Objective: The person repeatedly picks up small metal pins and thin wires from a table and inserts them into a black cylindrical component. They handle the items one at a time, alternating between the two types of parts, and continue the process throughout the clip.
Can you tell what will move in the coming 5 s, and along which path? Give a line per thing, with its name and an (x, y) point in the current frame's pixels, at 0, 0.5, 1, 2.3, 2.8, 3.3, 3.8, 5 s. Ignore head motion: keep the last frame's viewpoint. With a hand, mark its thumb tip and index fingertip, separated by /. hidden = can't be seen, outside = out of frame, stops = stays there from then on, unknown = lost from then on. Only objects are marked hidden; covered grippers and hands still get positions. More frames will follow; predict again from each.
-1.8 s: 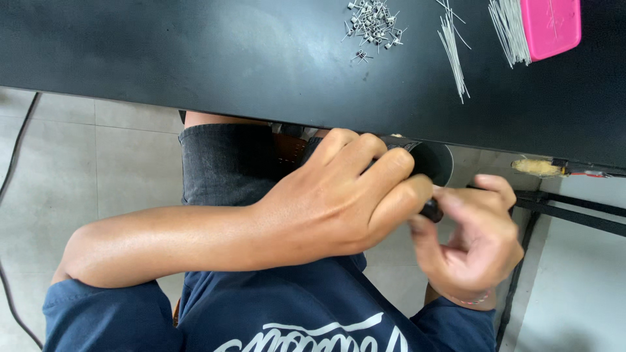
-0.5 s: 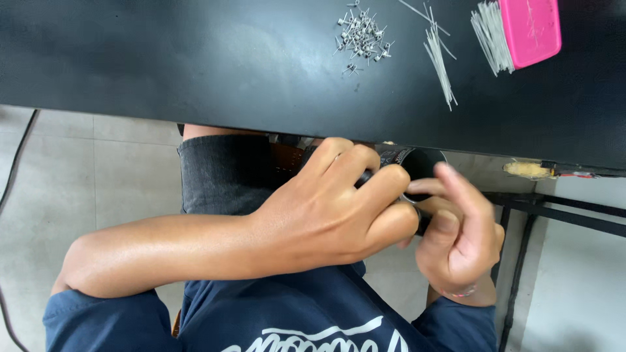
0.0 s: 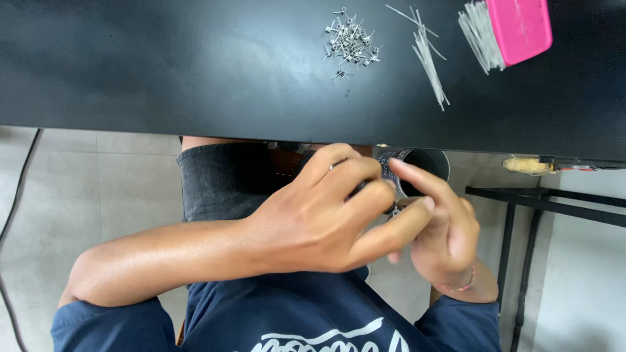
black-handled tool with metal rod: (360, 188) (380, 193) (337, 99) (386, 247) (389, 247) (390, 226) (390, 209) (359, 180)
black cylindrical winding tool: (427, 215) (440, 208) (454, 92) (436, 256) (437, 242) (439, 229) (440, 217) (418, 206)
thin silver wire: hidden hidden hidden (416, 246) (415, 252) (417, 211) (419, 173) (393, 241)
left hand: (409, 221)/(418, 196) (373, 216)/(398, 169) (347, 104)/(330, 44) (374, 230)/(377, 220) (380, 237)/(381, 230) (382, 234)/(413, 229) (393, 218)/(408, 203) (389, 180)/(386, 185)
right hand: (437, 205)/(393, 165) (415, 221)/(430, 190) (428, 82)/(453, 65) (451, 238)/(441, 243) (441, 263)/(433, 258) (435, 249)/(417, 256) (457, 225)/(448, 207) (449, 235)/(402, 166)

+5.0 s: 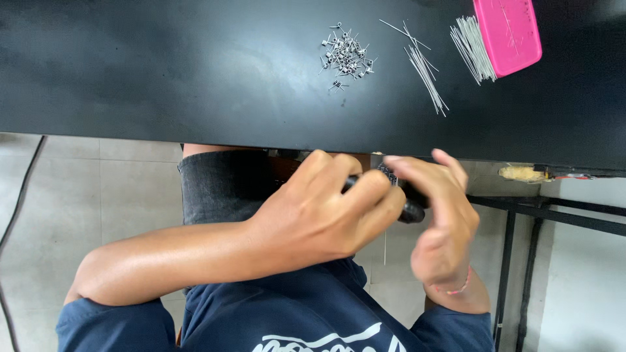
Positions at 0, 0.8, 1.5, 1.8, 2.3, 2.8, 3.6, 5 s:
black-handled tool with metal rod: (352, 184) (356, 194) (349, 192) (350, 199) (348, 199) (342, 192) (347, 198) (342, 211)
black cylindrical winding tool: (411, 210) (415, 232) (413, 230) (413, 233) (412, 236) (409, 231) (416, 237) (409, 232)
thin silver wire: (385, 244) (400, 237) (413, 231) hidden hidden hidden hidden hidden
left hand: (380, 184)/(379, 190) (390, 205)/(375, 218) (366, 189)/(374, 209) (373, 206)/(362, 229) (366, 197)/(369, 215) (364, 186)/(368, 209) (380, 201)/(394, 205) (389, 256)/(405, 237)
right hand: (439, 238)/(396, 171) (435, 214)/(415, 181) (395, 236)/(420, 211) (431, 229)/(447, 188) (414, 263)/(417, 205) (389, 239)/(408, 205) (408, 248)/(416, 194) (439, 212)/(384, 177)

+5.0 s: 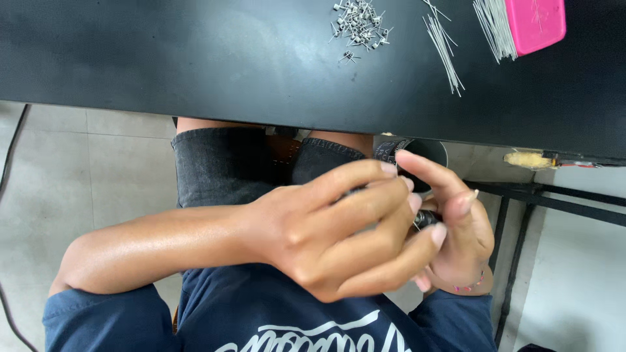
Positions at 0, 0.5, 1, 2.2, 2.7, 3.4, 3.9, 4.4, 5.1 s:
black-handled tool with metal rod: (360, 196) (358, 176) hidden (413, 113) (393, 238) (399, 229) (402, 190) (396, 193) (387, 173)
black cylindrical winding tool: (426, 219) (451, 138) (468, 82) hidden (439, 245) (436, 235) (459, 201) (444, 203) (422, 193)
thin silver wire: hidden hidden hidden (426, 166) (432, 242) (422, 244) (433, 153) (426, 154) hidden
left hand: (413, 247)/(432, 227) (363, 197)/(373, 164) (371, 56)/(339, 12) (402, 151)/(412, 138) (382, 219)/(385, 208) (399, 242)/(435, 248) (405, 202)/(424, 182) (399, 200)/(415, 186) (420, 195)/(401, 181)
right hand: (463, 199)/(400, 159) (482, 157)/(510, 145) (462, 56)/(463, 67) (457, 179)/(450, 180) (475, 243)/(463, 235) (440, 253)/(440, 241) (474, 214)/(468, 196) (445, 213)/(448, 201) (423, 152)/(420, 215)

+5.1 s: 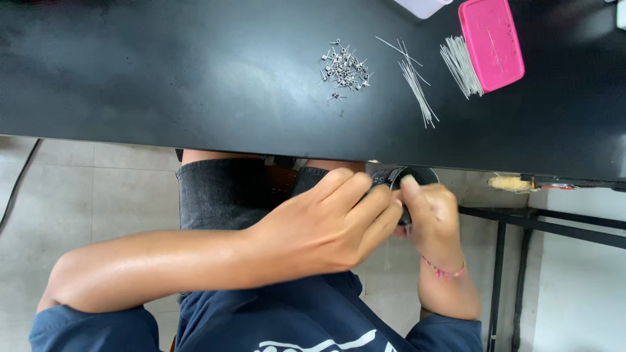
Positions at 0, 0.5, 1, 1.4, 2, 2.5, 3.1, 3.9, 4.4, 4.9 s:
black-handled tool with metal rod: (368, 195) (347, 179) (353, 187) (358, 194) (347, 186) (355, 197) (342, 189) (351, 199) (339, 188) (348, 196)
black cylindrical winding tool: (404, 214) (404, 212) (403, 217) (412, 230) (407, 221) (405, 223) (404, 224) (406, 225) (407, 226) (406, 235)
left hand: (395, 212)/(380, 201) (370, 182)/(384, 184) (374, 188)/(365, 209) (385, 196)/(376, 210) (364, 183)/(367, 202) (377, 196)/(372, 217) (361, 188)/(364, 206) (379, 197)/(381, 211) (364, 188)/(363, 205) (370, 195)/(363, 213)
right hand: (402, 178)/(405, 234) (398, 220)/(416, 215) (414, 215)/(426, 181) (413, 244)/(405, 195) (392, 226)/(408, 231) (420, 239)/(408, 200) (387, 238)/(396, 231) (413, 231)/(395, 185) (390, 236)/(404, 208) (388, 237)/(397, 199)

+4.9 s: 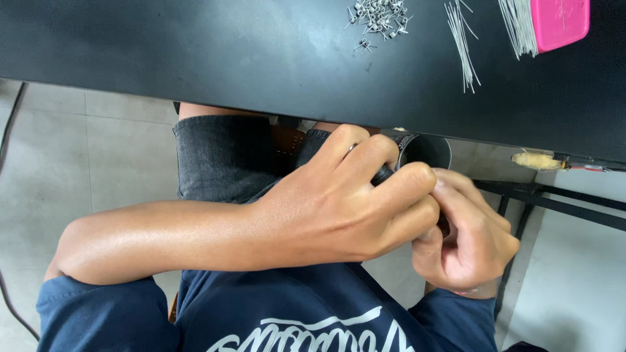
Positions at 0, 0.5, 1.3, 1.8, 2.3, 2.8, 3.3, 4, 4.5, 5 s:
black-handled tool with metal rod: (381, 175) hidden hidden (430, 59) (424, 214) (419, 244) (422, 233) (410, 198) (411, 203) (383, 166)
black cylindrical winding tool: (442, 224) (440, 224) (488, 74) (483, 171) (457, 234) (449, 260) (450, 241) (460, 211) (448, 201) (444, 202)
thin silver wire: hidden hidden hidden (441, 126) (467, 220) (449, 252) (446, 246) (445, 157) (432, 198) (418, 241)
left hand: (412, 177)/(398, 197) (436, 247)/(446, 233) (381, 36)/outside (429, 99)/(416, 101) (412, 199)/(408, 188) (409, 226)/(409, 213) (416, 241)/(452, 249) (414, 205)/(429, 192) (420, 198)/(433, 189) (421, 175)/(416, 169)
right hand: (422, 225)/(433, 180) (478, 200)/(420, 164) (479, 49)/(480, 58) (462, 139)/(460, 148) (512, 227)/(494, 219) (478, 263)/(465, 251) (467, 247)/(469, 241) (464, 219)/(469, 205) (447, 209)/(436, 187) (476, 238)/(421, 159)

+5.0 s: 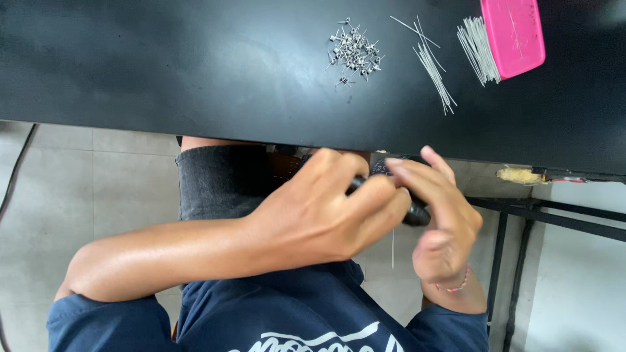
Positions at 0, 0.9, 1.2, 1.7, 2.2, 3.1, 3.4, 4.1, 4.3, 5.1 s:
black-handled tool with metal rod: (357, 184) (362, 186) (360, 190) (347, 181) (360, 192) (353, 189) (358, 194) (346, 178) (346, 180) (367, 201)
black cylindrical winding tool: (416, 213) (417, 221) (416, 228) (406, 222) (409, 223) (415, 226) (413, 224) (408, 218) (415, 218) (417, 226)
left hand: (388, 190)/(386, 185) (402, 201)/(373, 216) (387, 191)/(379, 205) (373, 180)/(375, 194) (388, 194)/(392, 210) (379, 195)/(372, 215) (376, 196)/(383, 217) (361, 176)/(365, 195) (381, 182)/(366, 204) (409, 239)/(424, 223)
right hand: (440, 243)/(396, 177) (443, 208)/(429, 174) (415, 246)/(423, 188) (388, 230)/(406, 224) (435, 223)/(423, 197) (422, 227)/(452, 193) (430, 237)/(419, 196) (396, 235)/(416, 203) (401, 229)/(413, 202) (450, 205)/(397, 174)

